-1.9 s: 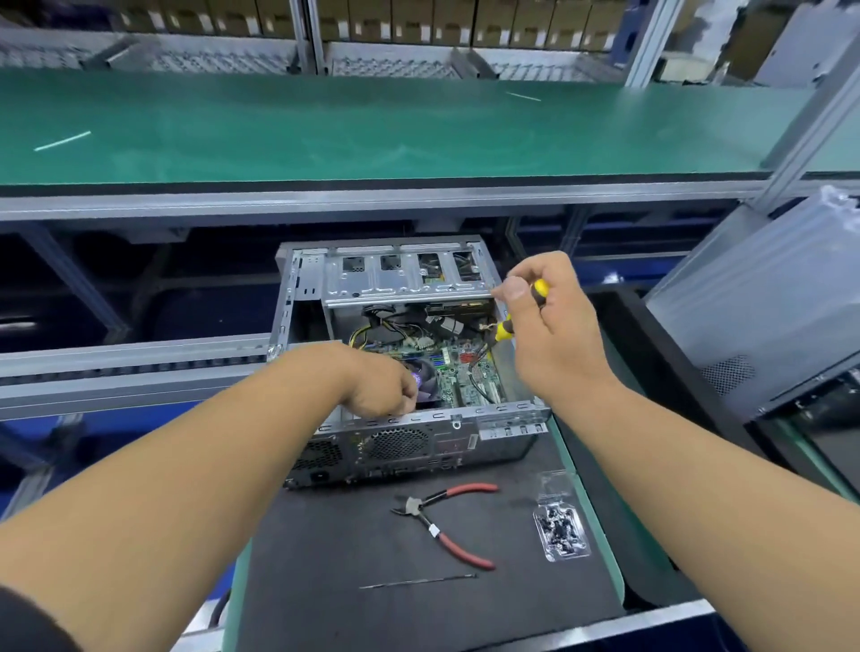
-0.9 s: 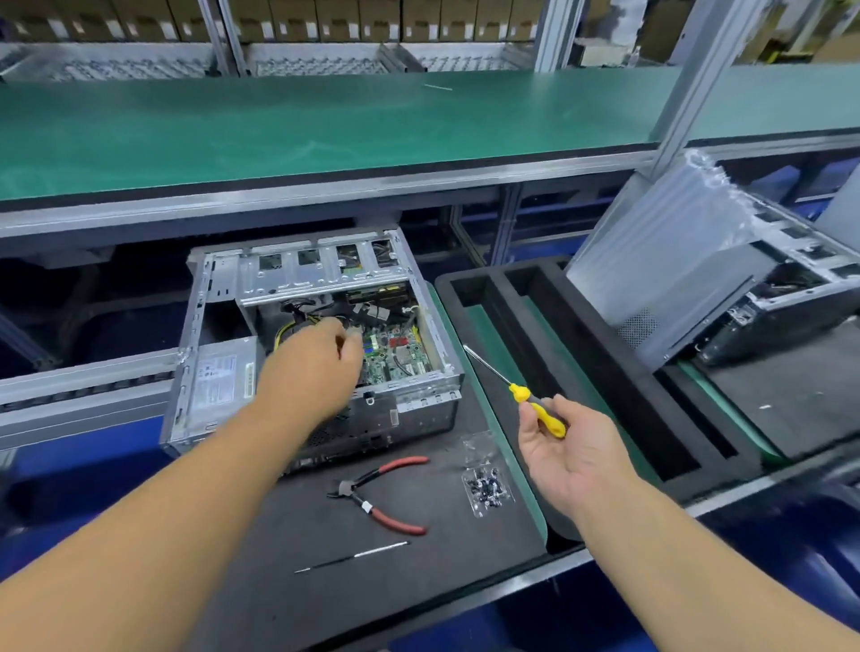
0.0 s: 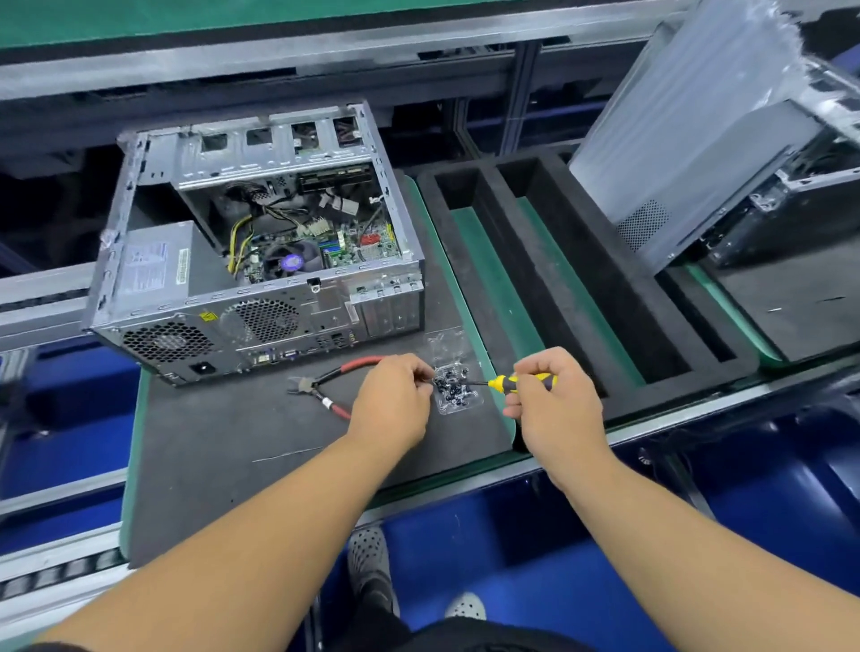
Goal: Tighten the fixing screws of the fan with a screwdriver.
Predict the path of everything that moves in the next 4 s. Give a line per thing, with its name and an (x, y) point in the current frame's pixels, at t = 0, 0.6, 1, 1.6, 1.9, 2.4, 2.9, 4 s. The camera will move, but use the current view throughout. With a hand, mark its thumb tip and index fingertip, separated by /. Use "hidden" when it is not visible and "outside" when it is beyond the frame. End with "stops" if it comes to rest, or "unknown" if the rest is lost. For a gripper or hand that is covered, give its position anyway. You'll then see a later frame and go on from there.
yellow and black screwdriver: (511, 383) (516, 384) (522, 379) (531, 386) (530, 387) (527, 370) (528, 377) (509, 378)
left hand: (422, 382)/(434, 377) (449, 382)/(455, 368) (449, 377)/(449, 375) (430, 360)/(438, 360) (443, 359)/(443, 360) (467, 366)/(468, 367) (450, 365)/(451, 373) (458, 382)/(459, 376)
right hand: (528, 384)/(514, 369) (540, 384)/(524, 373) (544, 381)/(535, 369) (551, 389)/(539, 375) (550, 389)/(536, 374) (551, 373)/(539, 358) (550, 379)/(537, 365) (532, 376)/(522, 364)

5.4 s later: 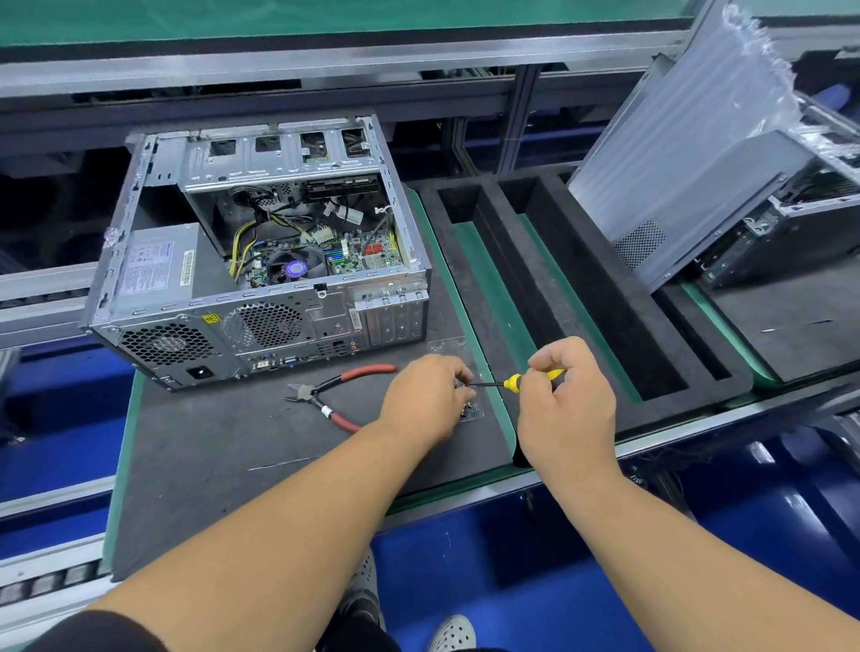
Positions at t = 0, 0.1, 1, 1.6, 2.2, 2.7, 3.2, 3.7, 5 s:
yellow and black screwdriver: (517, 383) (518, 383) (524, 367) (452, 351) (342, 370) (329, 389) (332, 385) (336, 400) (324, 387)
small fan screw: hidden hidden (467, 364) (373, 327) (286, 337) (306, 328) (299, 315) (301, 332) (295, 312)
left hand: (470, 387)/(470, 377) (472, 384)/(471, 381) (458, 360)/(447, 385) (369, 326)/(374, 323) (285, 330)/(293, 332) (307, 321)/(318, 319) (212, 209)/(219, 231) (315, 258)/(287, 250) (295, 271)/(259, 281)
right hand: (540, 380)/(531, 368) (541, 380)/(532, 368) (544, 364)/(536, 356) (474, 357)/(458, 338) (369, 377)/(339, 368) (331, 403)/(305, 377) (334, 402)/(309, 374) (340, 415)/(313, 388) (323, 405)/(300, 372)

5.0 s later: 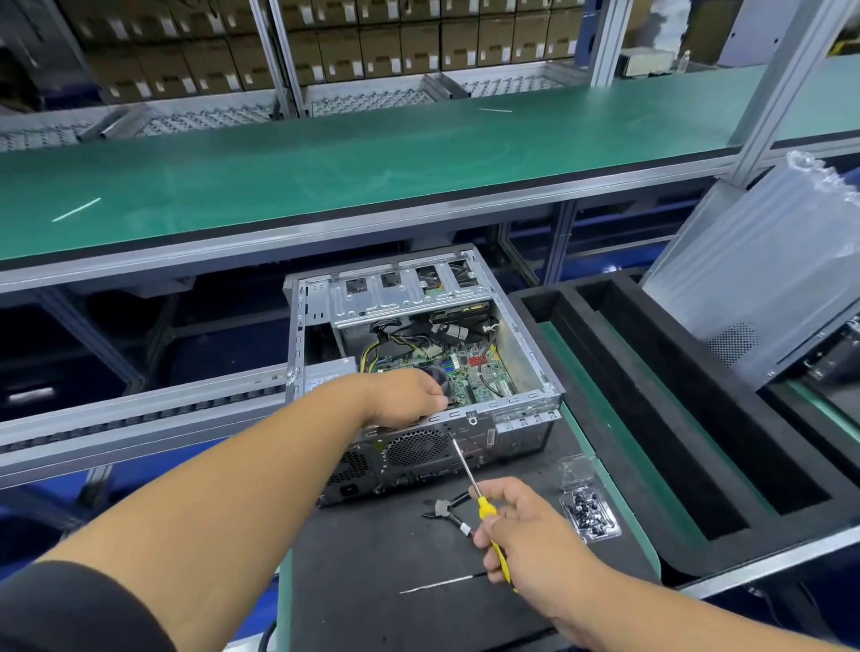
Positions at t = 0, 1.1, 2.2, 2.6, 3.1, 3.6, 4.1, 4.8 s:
yellow and black screwdriver: (489, 515) (482, 505) (510, 462) (507, 456) (510, 471) stops
small fan screw: (454, 441) (449, 432) (478, 406) stops
left hand: (443, 399)/(420, 412) (444, 443)/(419, 427) (482, 422)/(445, 408) (480, 422)/(446, 407) (481, 422)/(452, 400) (479, 410)/(447, 408) stops
right hand: (489, 533)/(466, 500) (486, 510)/(460, 484) (511, 452)/(500, 440) (506, 449)/(500, 439) (508, 458)/(495, 462) (514, 454)/(499, 477) (512, 452)/(510, 485) (518, 448)/(504, 475)

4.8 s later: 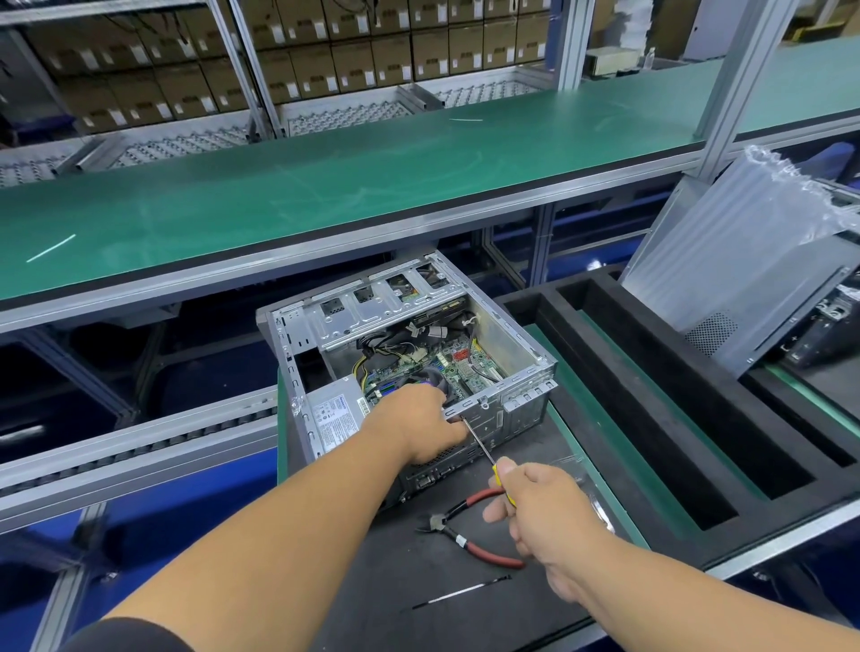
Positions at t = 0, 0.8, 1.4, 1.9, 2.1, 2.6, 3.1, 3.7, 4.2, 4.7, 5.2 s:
right hand: (504, 457)/(493, 485) (492, 461)/(490, 477) (481, 476)/(495, 493) (493, 466)/(494, 500) (501, 458)/(491, 498) (485, 464)/(501, 493) (483, 470)/(499, 492) (506, 458)/(490, 503) (497, 447)/(483, 500) (493, 467)/(524, 481) (477, 462)/(496, 490)

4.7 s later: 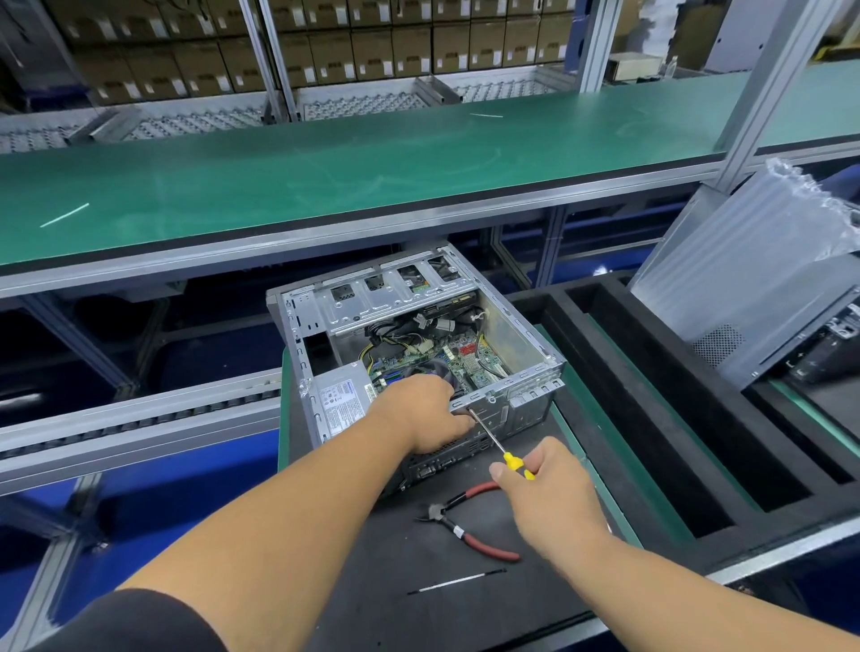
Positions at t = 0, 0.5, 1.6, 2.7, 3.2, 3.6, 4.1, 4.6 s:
yellow and black screwdriver: (516, 465) (502, 464) (487, 481) (466, 511) (452, 495) (450, 509) (443, 515) (446, 505)
open metal computer chassis: (417, 367) (417, 367) (437, 362) stops
left hand: (473, 418)/(437, 414) (469, 418)/(435, 416) (402, 473)/(407, 450) (426, 444)/(423, 463) (423, 448)/(429, 441) stops
right hand: (497, 460)/(527, 476) (482, 455)/(498, 484) (481, 471)/(486, 504) (456, 507)/(477, 532) (446, 483)/(450, 517) (448, 478)/(424, 522) (437, 484)/(414, 531) (421, 500)/(425, 522)

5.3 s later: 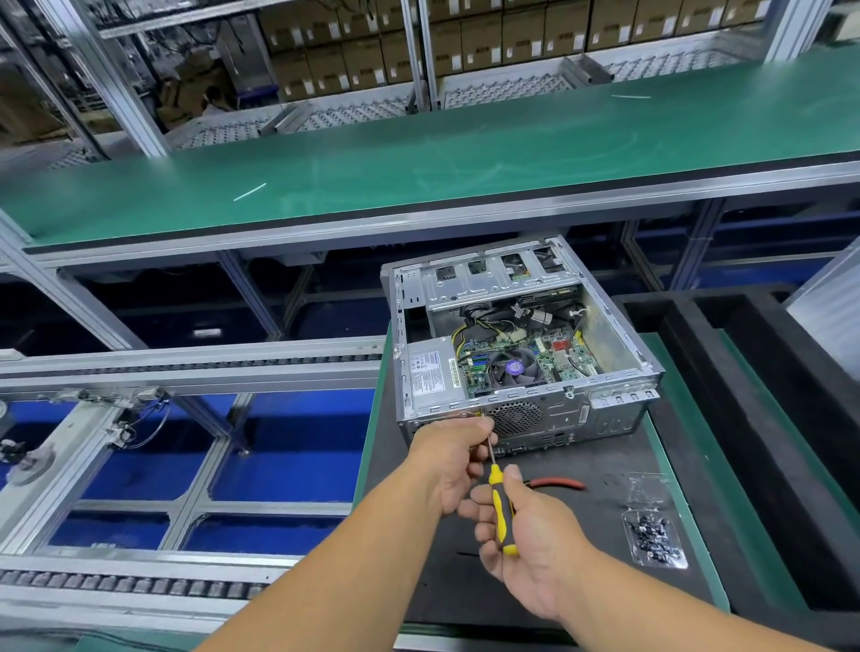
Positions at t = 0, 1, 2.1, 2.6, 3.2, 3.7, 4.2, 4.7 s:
yellow and black screwdriver: (499, 487) (504, 484) (501, 486) (505, 486) (504, 480) (504, 493) (507, 485) (523, 516)
left hand: (491, 426)/(493, 428) (527, 471)/(501, 495) (527, 478)/(507, 500) (519, 471)/(524, 505) (532, 470)/(512, 498) (513, 452)/(494, 487) (454, 481)/(468, 471) (482, 448)/(489, 463)
right hand: (504, 465)/(467, 497) (524, 461)/(486, 487) (540, 459)/(488, 480) (545, 458)/(496, 484) (539, 454)/(491, 478) (516, 451)/(484, 474) (495, 459)/(485, 472) (518, 514)/(523, 528)

